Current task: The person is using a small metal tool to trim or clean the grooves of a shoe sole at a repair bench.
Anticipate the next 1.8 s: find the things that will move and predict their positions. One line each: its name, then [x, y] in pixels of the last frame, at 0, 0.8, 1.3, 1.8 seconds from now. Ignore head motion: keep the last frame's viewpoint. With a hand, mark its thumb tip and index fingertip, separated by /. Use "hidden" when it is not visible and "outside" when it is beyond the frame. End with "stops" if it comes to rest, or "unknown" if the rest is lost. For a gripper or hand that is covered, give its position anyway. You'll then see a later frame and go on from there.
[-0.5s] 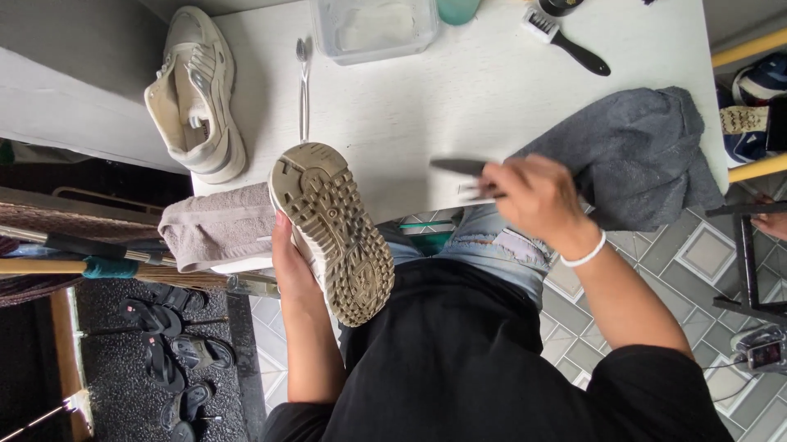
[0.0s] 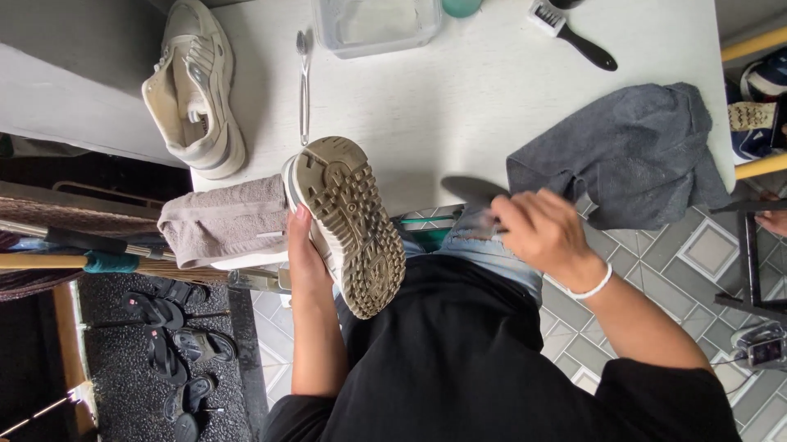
white sneaker with tan treaded sole: [346, 226] [340, 221] [382, 193] [402, 186]
round black pad: [475, 189] [507, 107] [529, 102] [519, 97]
small metal snips: [494, 223] [503, 162] [573, 112] [464, 150]
left hand: [299, 209]/[307, 192] [271, 200]/[296, 182] [340, 161]/[343, 151] [371, 126]/[382, 122]
right hand: [504, 209]/[490, 210] [505, 148]/[511, 149] [554, 108]/[563, 108] [454, 155]/[458, 119]

